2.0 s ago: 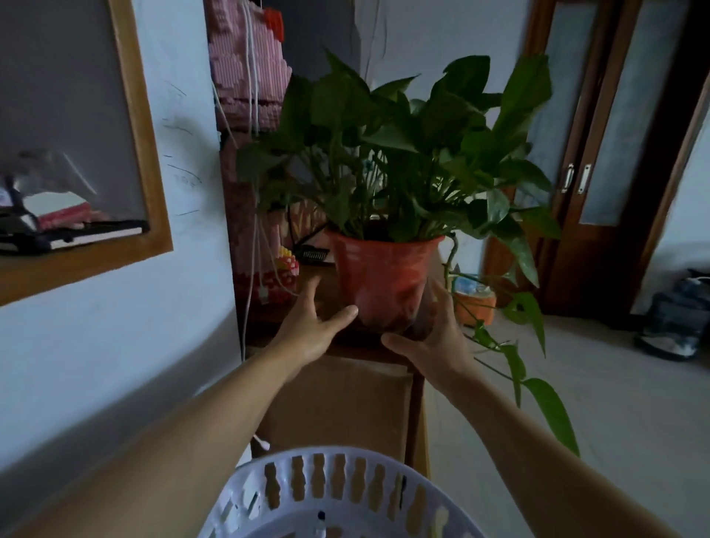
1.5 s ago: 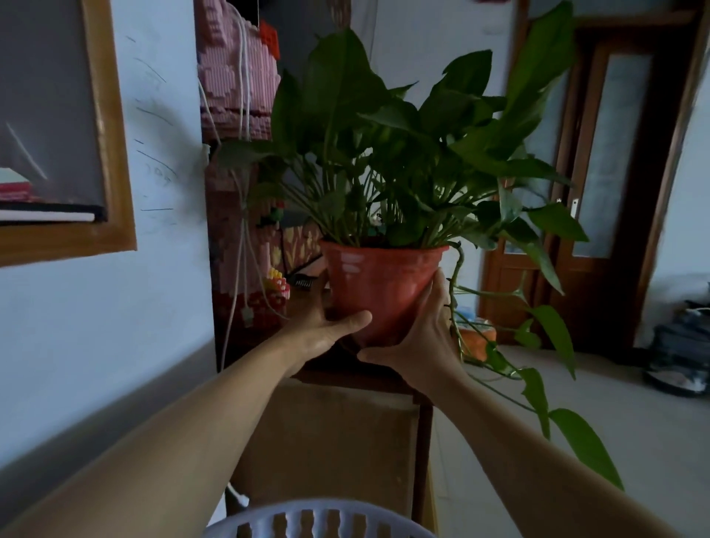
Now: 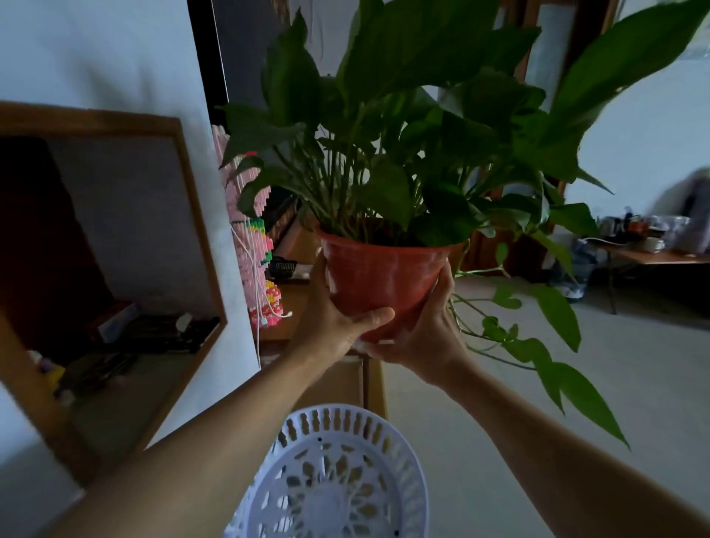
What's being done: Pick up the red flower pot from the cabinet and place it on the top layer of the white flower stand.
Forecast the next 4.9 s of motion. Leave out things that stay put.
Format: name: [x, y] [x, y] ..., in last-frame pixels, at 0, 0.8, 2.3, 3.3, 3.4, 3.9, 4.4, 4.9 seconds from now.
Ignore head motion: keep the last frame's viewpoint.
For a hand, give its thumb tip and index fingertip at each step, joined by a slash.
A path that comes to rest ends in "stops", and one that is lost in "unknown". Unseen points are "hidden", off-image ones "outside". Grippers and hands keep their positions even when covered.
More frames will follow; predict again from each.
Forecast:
red flower pot with leafy green plant: [385, 275] [389, 461] [332, 463] [332, 471] [331, 478] [332, 476] [332, 485] [334, 479]
left hand: [396, 317]/[342, 244] [400, 520]/[339, 422] [337, 506]/[313, 456] [329, 516]/[294, 460] [329, 512]/[296, 461] [323, 517]/[289, 456] [326, 513]/[286, 452] [340, 530]/[299, 465]
right hand: [356, 346]/[441, 253] outside/[447, 433] [342, 526]/[376, 447] [339, 522]/[363, 471] [343, 528]/[342, 507] outside/[360, 470] outside/[330, 519] outside/[377, 466]

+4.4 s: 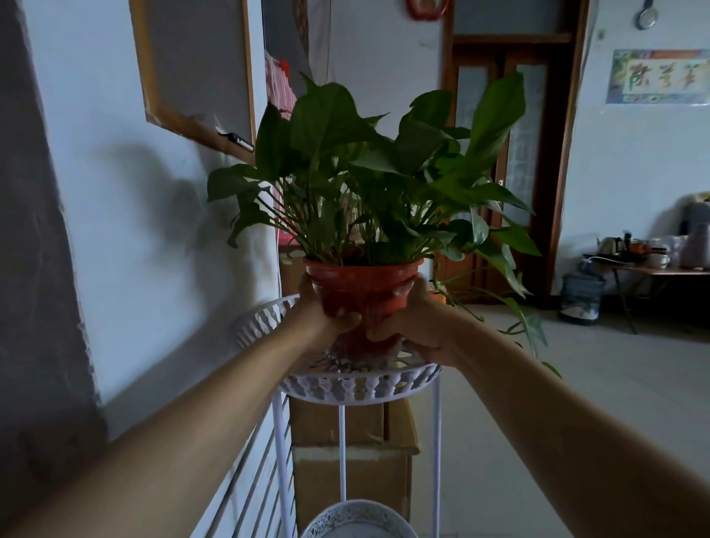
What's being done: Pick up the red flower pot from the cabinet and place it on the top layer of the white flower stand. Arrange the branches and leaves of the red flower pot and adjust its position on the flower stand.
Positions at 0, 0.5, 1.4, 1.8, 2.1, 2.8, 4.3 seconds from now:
left hand: [357, 317]/[312, 267] [374, 319]/[326, 276] [440, 244]/[342, 217] [700, 79]/[486, 106] outside/[639, 35] [637, 121]/[537, 130] [605, 200]/[542, 188]
right hand: [369, 335]/[365, 286] [359, 329]/[411, 271] [421, 271]/[495, 217] [668, 140]/[672, 125] outside [619, 155]/[575, 152] [557, 238]/[528, 245]

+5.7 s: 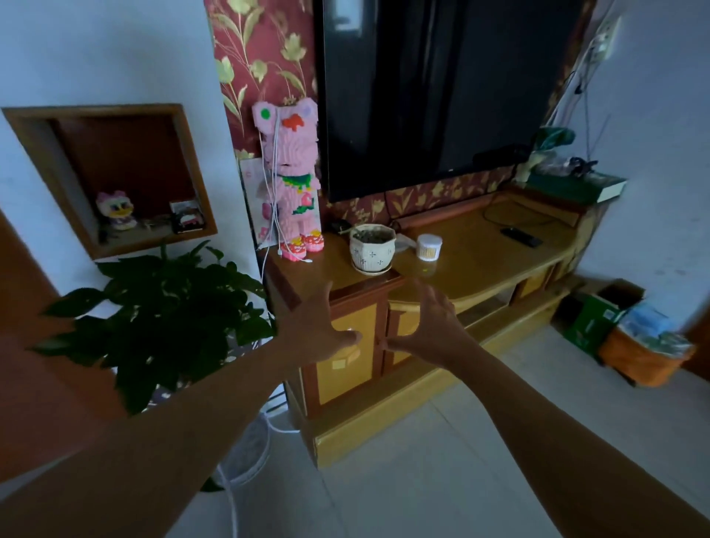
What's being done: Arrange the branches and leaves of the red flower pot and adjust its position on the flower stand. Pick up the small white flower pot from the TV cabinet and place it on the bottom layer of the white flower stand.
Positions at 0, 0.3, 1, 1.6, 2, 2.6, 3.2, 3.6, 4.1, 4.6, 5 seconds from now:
small white octagonal flower pot with pebbles: [373, 249] [373, 249] [373, 249] [373, 249] [373, 248] [373, 249] [370, 228] [368, 248] [366, 322] [350, 375] [336, 406]
left hand: [364, 333]/[331, 274] [385, 283]/[353, 244] [402, 249]/[373, 222] [394, 257]/[365, 236] [385, 262]/[355, 244] [387, 262]/[360, 244] [392, 240]/[345, 227] [394, 266]/[340, 249] [404, 343]/[332, 328] [380, 392]/[320, 385] [362, 420]/[309, 415]
right hand: [377, 343]/[416, 271] [399, 290]/[424, 238] [404, 250]/[407, 206] [397, 269]/[399, 226] [386, 275]/[389, 230] [381, 275]/[387, 231] [389, 255]/[381, 204] [393, 278]/[381, 214] [398, 362]/[377, 284] [376, 409]/[360, 338] [358, 435]/[341, 374]

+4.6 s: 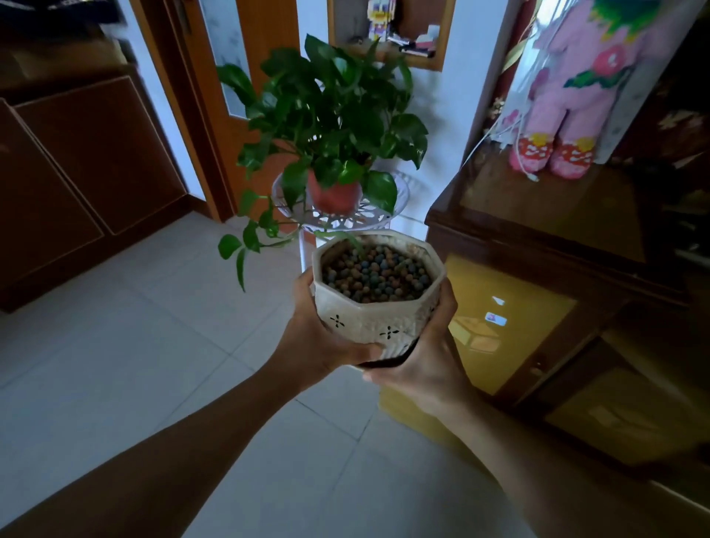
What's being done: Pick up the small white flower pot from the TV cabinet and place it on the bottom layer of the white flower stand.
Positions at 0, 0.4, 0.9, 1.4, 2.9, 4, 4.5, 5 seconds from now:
small white octagonal flower pot with pebbles: [377, 297] [368, 336] [354, 338] [336, 334] [340, 301] stops
left hand: [381, 355]/[333, 268] [371, 379]/[335, 311] [355, 370]/[334, 319] [334, 359]/[321, 312] [343, 319]/[325, 292] [343, 322]/[326, 291] [325, 301]/[324, 294] [326, 299]/[324, 293]
right hand: [359, 369]/[435, 263] [356, 387]/[405, 311] [343, 374]/[380, 321] [326, 365]/[363, 322] [336, 323]/[357, 285] [339, 321]/[355, 294] [353, 297]/[349, 294] [355, 297]/[355, 291]

